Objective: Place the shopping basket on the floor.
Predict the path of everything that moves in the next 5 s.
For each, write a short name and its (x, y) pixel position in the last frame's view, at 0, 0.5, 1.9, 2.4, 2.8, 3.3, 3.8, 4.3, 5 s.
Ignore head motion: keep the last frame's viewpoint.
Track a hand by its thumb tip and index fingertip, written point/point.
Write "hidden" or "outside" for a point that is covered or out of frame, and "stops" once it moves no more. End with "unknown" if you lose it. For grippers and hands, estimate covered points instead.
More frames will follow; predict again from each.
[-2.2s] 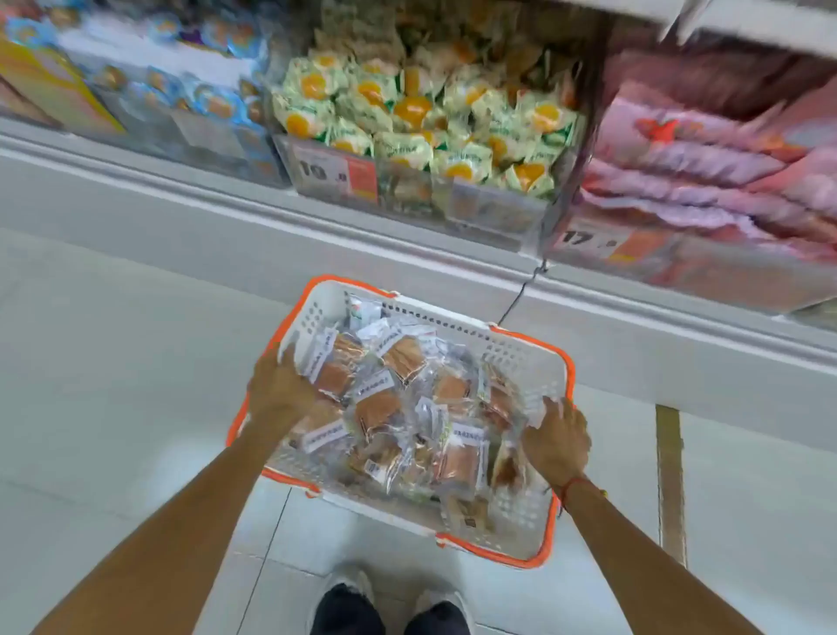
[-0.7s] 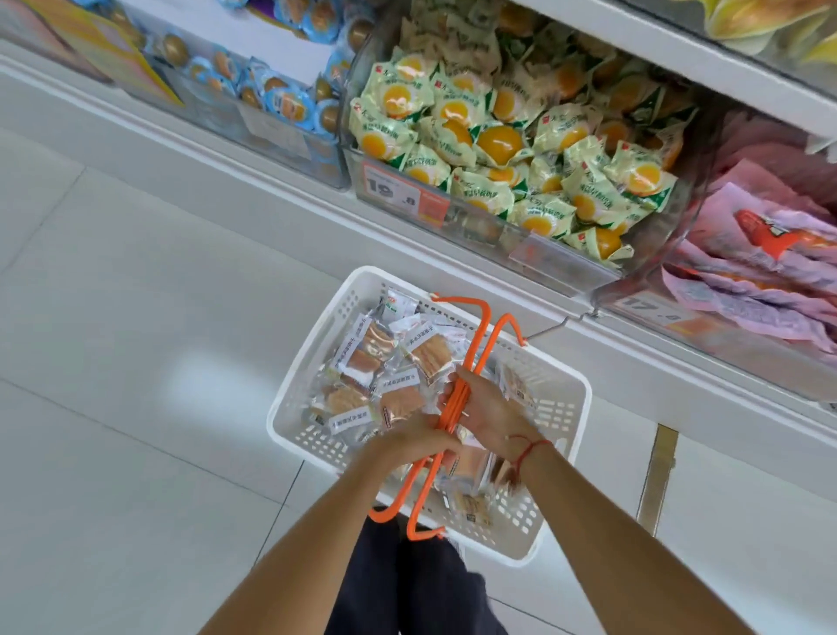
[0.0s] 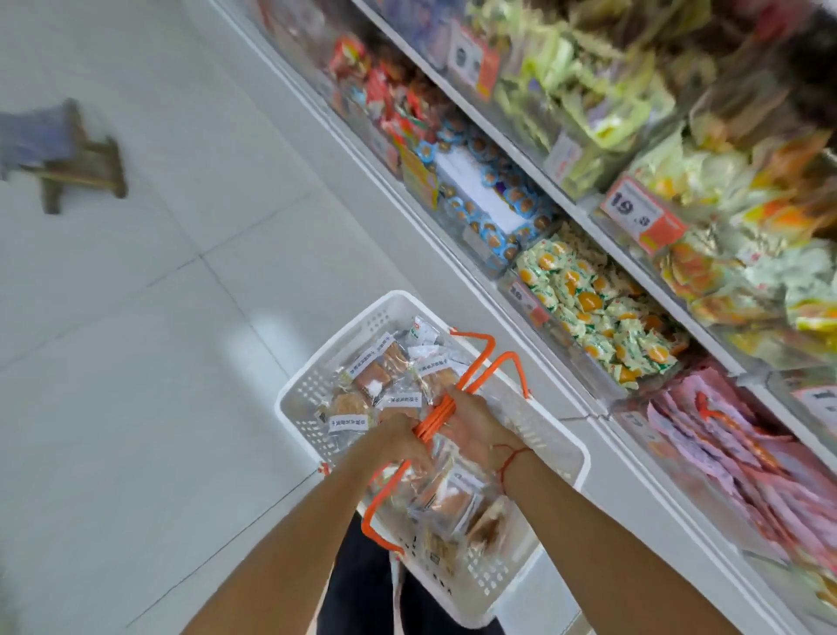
white shopping basket with orange handles: (432, 452) (246, 359) outside outside outside outside (150, 18) (156, 36) (159, 50)
stack of clear packets of orange-brown snack: (379, 357) (124, 274) outside outside outside outside outside hidden hidden
left hand: (431, 471)/(425, 457) (248, 350)/(239, 345) unknown
right hand: (445, 390)/(437, 401) (237, 266)/(224, 265) outside outside outside outside outside outside/(163, 3) (175, 4)/(183, 9)

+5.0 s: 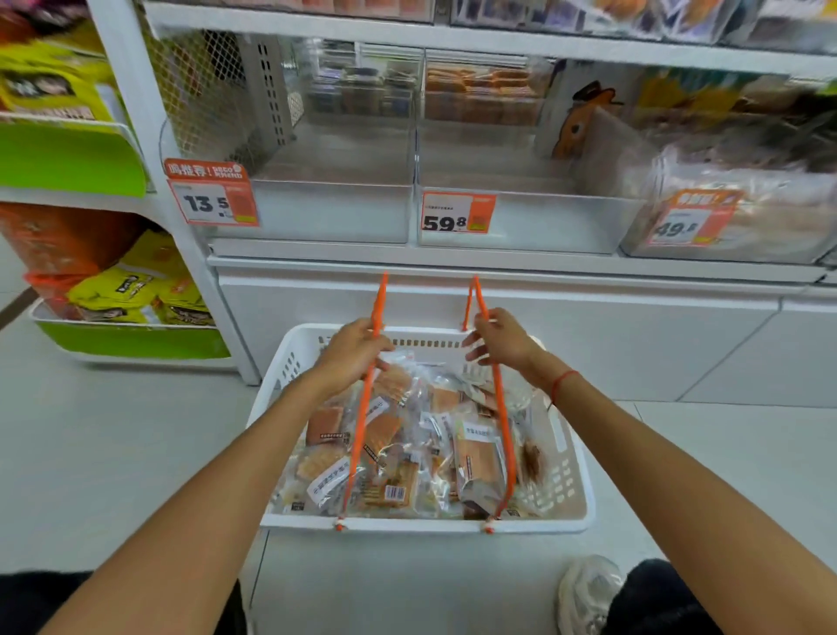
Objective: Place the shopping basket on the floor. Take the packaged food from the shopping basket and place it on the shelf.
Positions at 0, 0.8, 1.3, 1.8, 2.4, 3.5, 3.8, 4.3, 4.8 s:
stack of clear packets of orange-brown snack: hidden (327, 398) (335, 397) (333, 384) (312, 389) (333, 370) (323, 370) (388, 374) (392, 369)
left hand: (389, 340)/(389, 329) (296, 390)/(308, 365) (332, 385)/(326, 368) (326, 363)/(321, 363) (311, 357)/(295, 365) (320, 350)/(310, 356) (301, 350)/(305, 358) (360, 353)/(363, 360) (401, 354)/(378, 359)
right hand: (475, 319)/(472, 320) (443, 387)/(440, 378) (374, 385)/(390, 357) (401, 354)/(385, 351) (378, 347)/(359, 345) (359, 339)/(368, 333) (376, 429)/(384, 418) (421, 370)/(406, 364) (396, 362)/(398, 348)

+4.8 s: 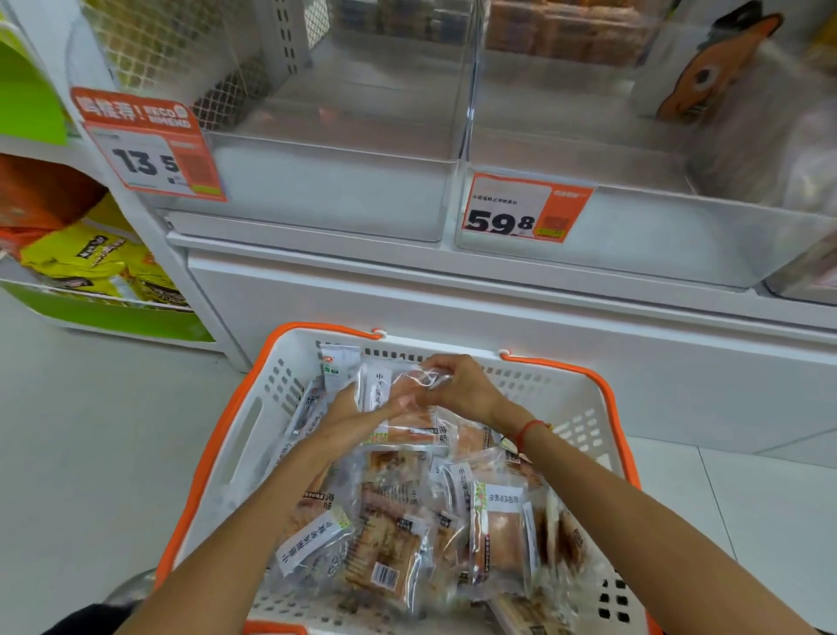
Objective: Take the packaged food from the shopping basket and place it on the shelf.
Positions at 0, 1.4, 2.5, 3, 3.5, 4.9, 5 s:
stack of clear packets of orange-brown snack: (402, 406) (579, 72) (527, 109) (527, 111) (536, 99) (533, 135) (533, 135)
left hand: (415, 396)/(386, 382) (561, 70)/(516, 47) unknown
right hand: (408, 398)/(413, 375) (590, 81)/(582, 74) (526, 125)/(565, 108) (533, 142)/(562, 122) (575, 129)/(587, 120) (458, 444)/(458, 410) (456, 445)/(461, 412)

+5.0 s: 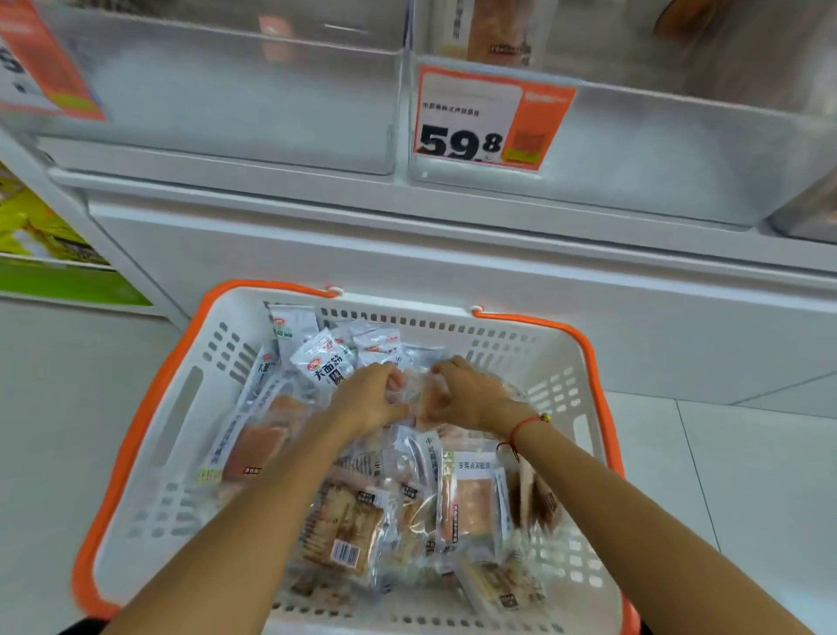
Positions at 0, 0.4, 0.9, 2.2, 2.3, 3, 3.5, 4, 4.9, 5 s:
stack of clear packets of orange-brown snack: (421, 395) (417, 380) (405, 358) (392, 393) (388, 396) (402, 435) (385, 395) (403, 414) (287, 393) (293, 395)
left hand: (414, 410)/(403, 384) (375, 339)/(374, 372) (405, 346)/(407, 345) (389, 412)/(383, 397) (382, 409)/(379, 395) (391, 395)/(392, 380) (394, 415)/(403, 410) (398, 412)/(378, 406) (259, 384)/(266, 368) (271, 383)/(275, 366)
right hand: (425, 411)/(431, 374) (428, 357)/(431, 357) (428, 331)/(440, 337) (468, 496)/(455, 440) (468, 478)/(463, 456) (474, 392)/(453, 373) (420, 423)/(445, 344) (444, 398)/(449, 374) (414, 513)/(377, 486) (440, 455)/(416, 439)

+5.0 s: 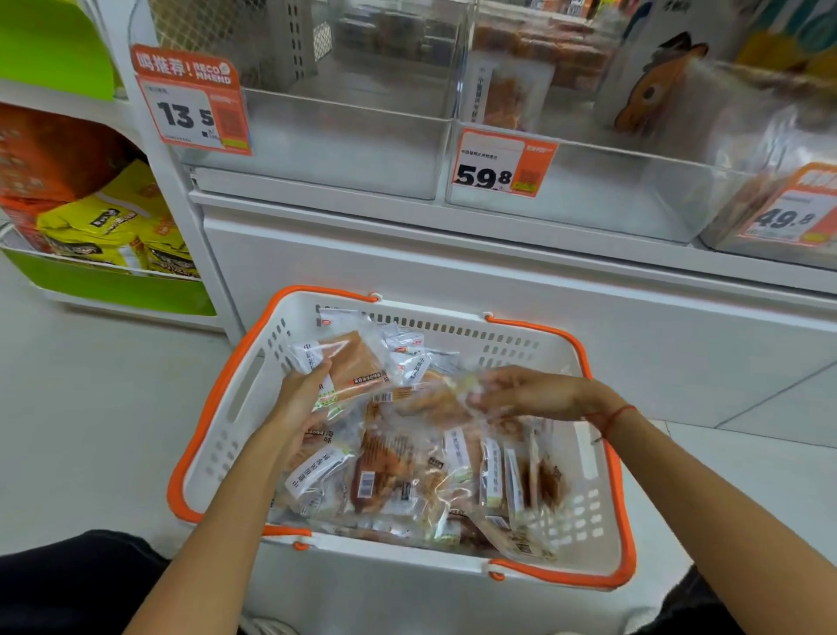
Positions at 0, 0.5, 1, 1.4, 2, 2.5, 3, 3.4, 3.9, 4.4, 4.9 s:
stack of clear packets of orange-brown snack: (344, 368) (408, 380) (442, 454) (425, 426) (502, 265) (611, 55) (539, 87) (509, 111) stops
left hand: (331, 352)/(329, 347) (398, 371)/(388, 375) (415, 396)/(430, 416) (418, 429)/(419, 414) (478, 261)/(493, 267) (590, 49)/(586, 27) (525, 76)/(497, 44) (491, 67)/(484, 51) (495, 127)/(500, 117) (486, 133)/(499, 122) (486, 126)/(497, 130)
right hand: (467, 402)/(445, 395) (482, 380)/(472, 370) (439, 440)/(423, 405) (426, 396)/(438, 365) (511, 243)/(496, 268) (632, 57)/(601, 51) (548, 99)/(557, 77) (515, 111)/(537, 92) (511, 124)/(540, 54) (514, 151)/(556, 108) (508, 137)/(522, 121)

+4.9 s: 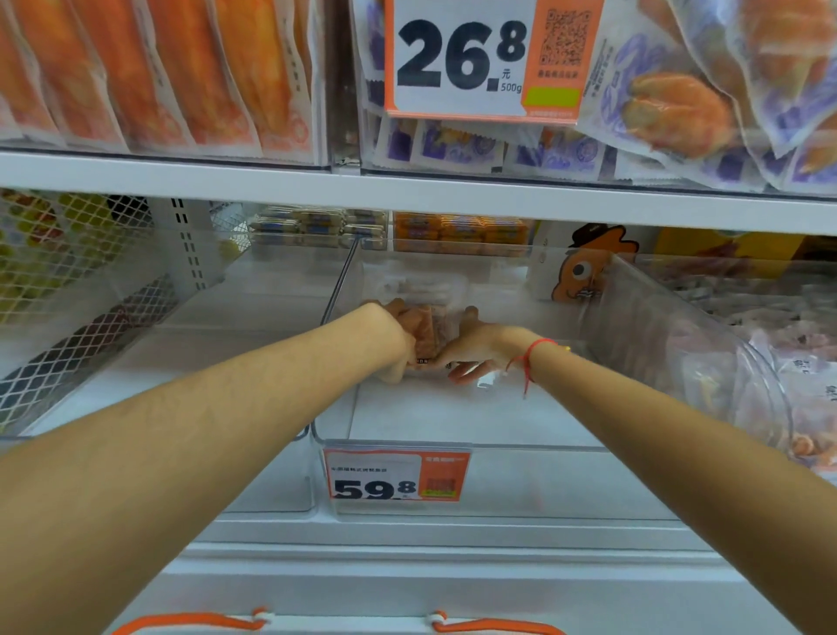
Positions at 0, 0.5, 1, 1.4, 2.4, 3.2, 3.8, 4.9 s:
stack of clear packets of orange-brown snack: (421, 335) (423, 341) (414, 353) stops
left hand: (392, 362)/(412, 352) (384, 372)/(402, 351) (394, 439)/(408, 434) outside outside outside outside outside
right hand: (425, 364)/(444, 332) (463, 371)/(480, 335) (501, 451)/(484, 438) outside outside outside outside outside

